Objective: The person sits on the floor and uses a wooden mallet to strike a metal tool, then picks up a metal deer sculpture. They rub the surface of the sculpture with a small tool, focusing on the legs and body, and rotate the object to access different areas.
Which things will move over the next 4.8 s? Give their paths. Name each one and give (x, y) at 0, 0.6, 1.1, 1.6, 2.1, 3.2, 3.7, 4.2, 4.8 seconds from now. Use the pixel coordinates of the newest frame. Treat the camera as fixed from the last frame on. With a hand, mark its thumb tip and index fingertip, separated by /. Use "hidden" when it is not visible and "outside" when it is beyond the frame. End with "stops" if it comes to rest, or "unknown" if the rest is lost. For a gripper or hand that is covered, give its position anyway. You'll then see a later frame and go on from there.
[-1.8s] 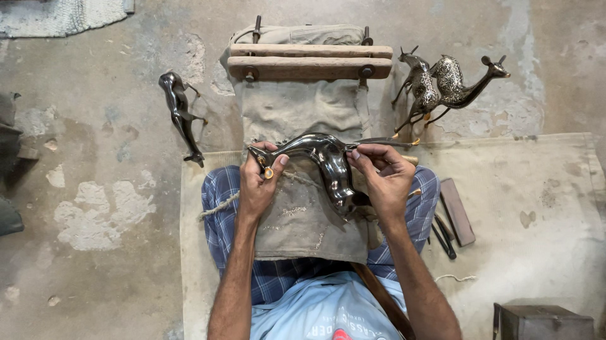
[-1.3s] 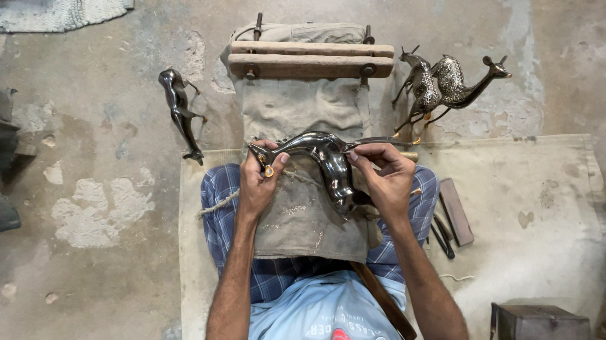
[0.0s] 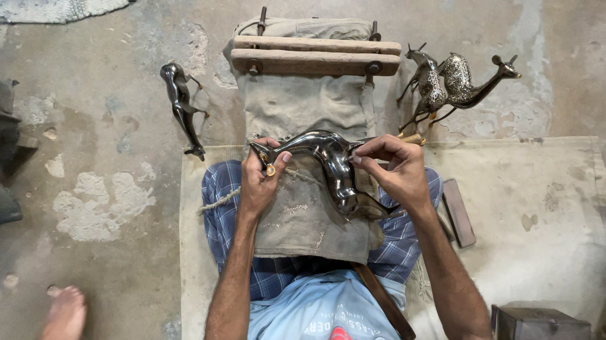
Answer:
small wooden-handled tool: (388, 148) (387, 148) (389, 153) (390, 160) (392, 169) (389, 179) (386, 169) (424, 159) (402, 198)
left hand: (288, 154)/(279, 147) (289, 153)/(280, 146) (288, 153)/(279, 146) (289, 154)/(279, 147) (288, 154)/(278, 147) (286, 154)/(276, 147) (287, 155)/(275, 148) (286, 154)/(278, 147) (283, 122)/(274, 112)
right hand: (359, 158)/(359, 153) (358, 158)/(359, 152) (362, 165)/(361, 160) (361, 168)/(363, 161) (365, 175)/(365, 170) (362, 186)/(362, 181) (362, 188)/(362, 183) (399, 170)/(401, 165) (386, 215)/(386, 210)

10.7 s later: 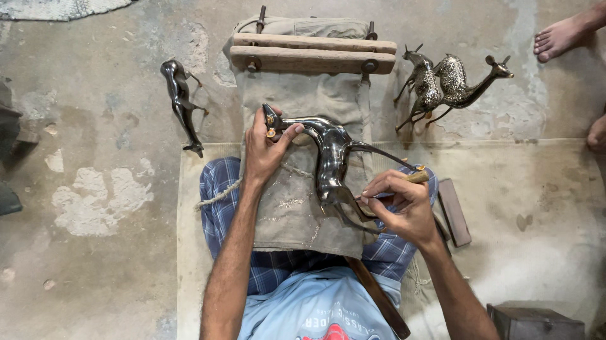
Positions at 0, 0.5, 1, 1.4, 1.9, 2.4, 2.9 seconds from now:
small wooden-handled tool: (392, 187) (394, 187) (376, 168) (375, 166) (377, 166) (378, 169) hidden
right hand: (368, 200)/(366, 195) (374, 203)/(369, 200) (352, 182)/(352, 175) (350, 178)/(351, 172) (352, 181)/(353, 177) (355, 189)/(353, 184) (425, 212)/(430, 209)

